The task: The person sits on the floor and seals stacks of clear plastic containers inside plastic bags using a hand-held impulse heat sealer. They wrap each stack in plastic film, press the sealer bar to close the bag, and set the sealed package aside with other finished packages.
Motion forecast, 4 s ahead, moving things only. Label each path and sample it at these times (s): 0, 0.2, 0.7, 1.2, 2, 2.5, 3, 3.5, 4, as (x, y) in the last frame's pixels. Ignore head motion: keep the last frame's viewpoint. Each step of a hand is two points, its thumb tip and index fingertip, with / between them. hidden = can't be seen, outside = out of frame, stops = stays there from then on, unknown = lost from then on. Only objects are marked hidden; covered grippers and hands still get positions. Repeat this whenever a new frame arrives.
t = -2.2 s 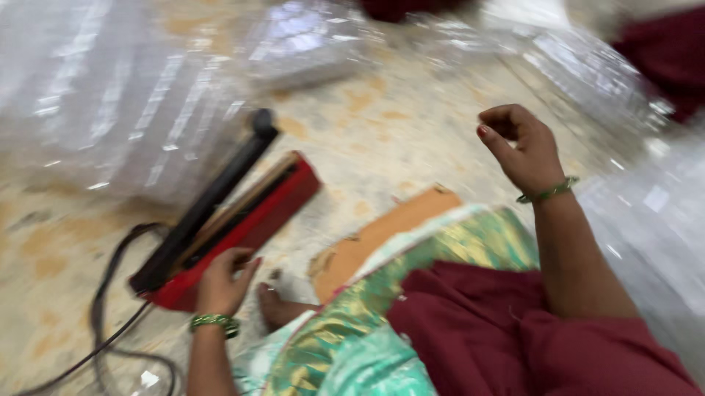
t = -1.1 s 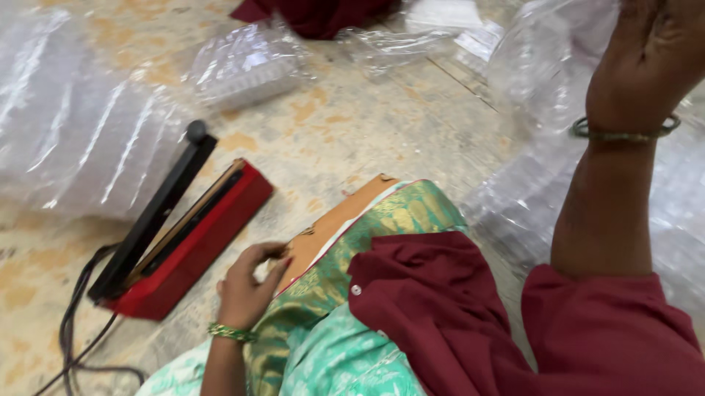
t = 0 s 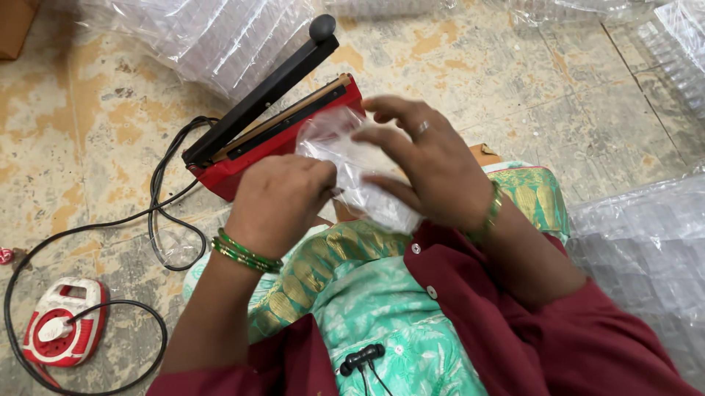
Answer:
bagged stack of clear plastic containers: (355, 176) (350, 166) (373, 165) (376, 168) (361, 97) (410, 125) (397, 160) (345, 201) (356, 187)
left hand: (338, 190)/(321, 187) (334, 179)/(318, 175) (321, 177)/(300, 174) (327, 182)/(280, 118) outside outside (326, 60)/(320, 66) (257, 126)/(251, 127) (267, 114)/(258, 117)
right hand: (368, 180)/(362, 143) (386, 242)/(382, 194) (457, 140)/(474, 130) (466, 123)/(487, 121) (369, 201)/(369, 142) (445, 182)/(435, 157) (431, 169)/(425, 161) (374, 191)/(366, 194) (406, 46)/(396, 51)

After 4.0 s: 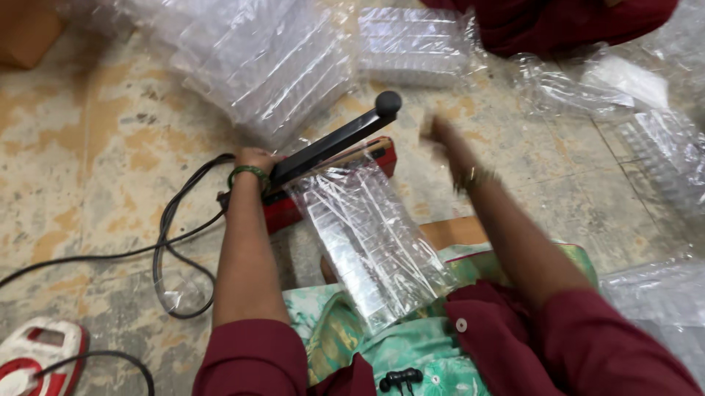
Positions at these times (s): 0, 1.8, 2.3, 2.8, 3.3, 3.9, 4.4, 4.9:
bagged stack of clear plastic containers: (366, 236) (370, 243) (377, 246) (372, 236) (398, 216) (509, 70) (422, 33) (411, 30)
left hand: (288, 157)/(278, 158) (287, 178)/(276, 182) (292, 170)/(275, 172) (333, 210)/(322, 213) (348, 236)/(329, 194) (385, 270)/(369, 245) (372, 298)/(367, 281) (361, 278)/(350, 263)
right hand: (437, 115)/(422, 117) (353, 109)/(379, 109) (356, 104)/(387, 90) (386, 182)/(399, 160) (433, 259)/(428, 220) (513, 105)/(510, 102) (417, 35)/(411, 50) (440, 133)/(433, 137)

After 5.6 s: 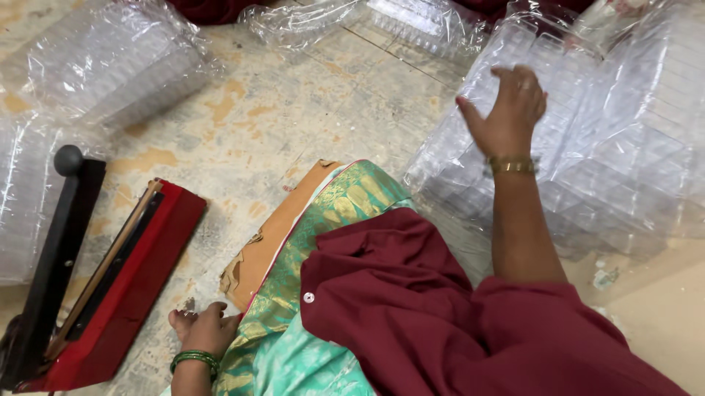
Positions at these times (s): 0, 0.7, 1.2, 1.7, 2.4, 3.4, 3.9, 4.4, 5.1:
bagged stack of clear plastic containers: (496, 121) (496, 121) (480, 104) (388, 144) (249, 206) (274, 236) (273, 236) (253, 249) (253, 242)
left hand: (238, 320)/(224, 314) (238, 335)/(226, 328) (242, 326)/(235, 318) (256, 303)/(242, 293) (248, 280)/(178, 256) (254, 285)/(247, 269) (226, 278)/(224, 271) (177, 310)/(177, 296) (161, 291)/(155, 282)
right hand: (458, 95)/(494, 65) (508, 25)/(552, 13) outside unknown

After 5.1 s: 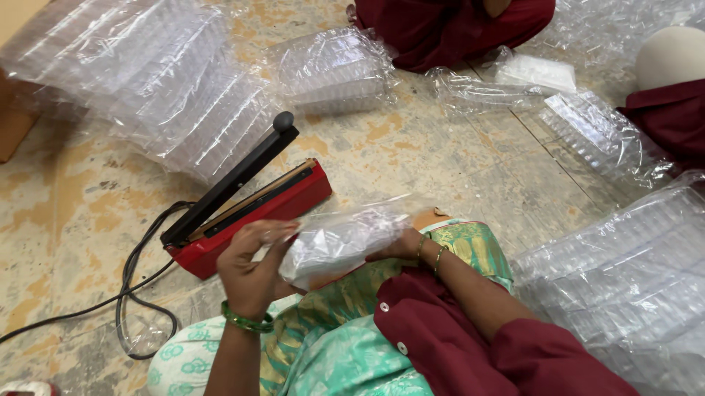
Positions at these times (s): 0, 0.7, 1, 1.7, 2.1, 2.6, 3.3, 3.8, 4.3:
bagged stack of clear plastic containers: (347, 242) (358, 262) (284, 266) (372, 203) (370, 224) (334, 259) stops
left hand: (288, 237)/(290, 228) (320, 261)/(312, 256) (153, 214)/(151, 225) (308, 111)/(298, 114) (303, 150)/(286, 150) (249, 193)/(236, 198) (245, 192)/(240, 196) (254, 192)/(247, 196) (248, 189)/(245, 193)
right hand: (369, 261)/(367, 231) (350, 290)/(333, 258) (341, 294)/(326, 257) (412, 236)/(403, 227) (405, 232)/(398, 231) (371, 250)/(363, 250) (367, 214)/(369, 209) (325, 155)/(325, 155) (328, 163)/(331, 165)

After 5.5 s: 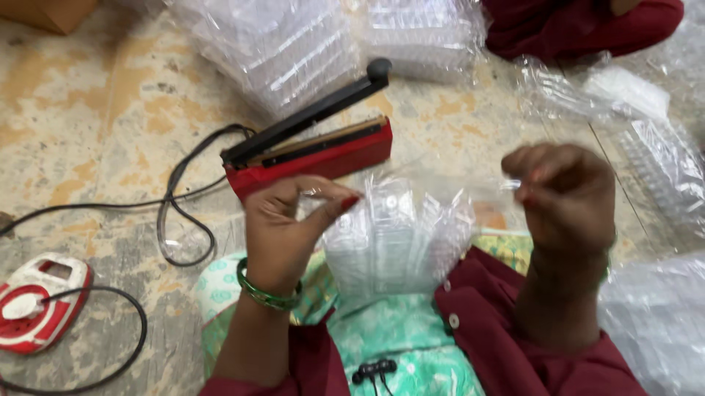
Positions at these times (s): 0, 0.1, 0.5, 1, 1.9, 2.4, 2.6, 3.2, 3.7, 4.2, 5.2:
red and black impulse heat sealer: (308, 146) (308, 146) (308, 146) (308, 146) (308, 146) (308, 146) (308, 146) (314, 149) (313, 160) (310, 160) (314, 153)
bagged stack of clear plastic containers: (397, 233) (399, 237) (381, 231) (418, 200) (376, 218) (345, 232) (352, 228) (362, 229) (360, 237) (357, 238) (361, 227)
left hand: (347, 196)/(342, 187) (346, 197)/(341, 188) (332, 183)/(324, 176) (387, 82)/(373, 78) (323, 122)/(314, 122) (271, 139)/(270, 139) (276, 136)/(275, 135) (289, 138)/(284, 140) (296, 146)/(283, 153) (289, 142)/(278, 152) (302, 187)/(271, 179)
right hand: (529, 177)/(539, 169) (532, 175)/(544, 154) (416, 249)/(402, 205) (458, 211)/(441, 197) (413, 208)/(401, 202) (366, 209)/(366, 208) (380, 182)/(394, 170) (366, 64)/(381, 77) (369, 100)/(391, 105) (365, 100)/(389, 102) (363, 80)/(391, 67)

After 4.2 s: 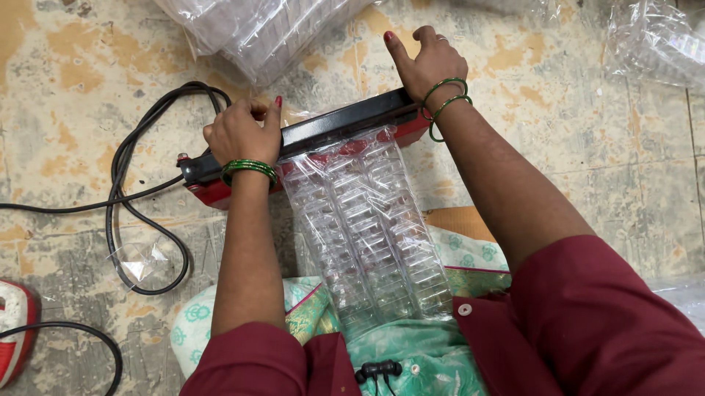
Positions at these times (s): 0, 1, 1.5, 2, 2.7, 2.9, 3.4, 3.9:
bagged stack of clear plastic containers: (366, 233) (371, 219) (366, 207) (443, 186) outside outside stops
left hand: (277, 102)/(263, 114) (297, 170)/(256, 157) (336, 203)/(320, 177) (345, 207)/(346, 171) (385, 239)/(389, 237) (379, 243)/(383, 248) (357, 221)/(362, 229) (337, 209)/(341, 201)
right hand: (388, 39)/(420, 37) (389, 11)/outside (411, 228)/(416, 192) (483, 243)/(472, 197) outside outside (549, 120)/(538, 117) (634, 291)/outside

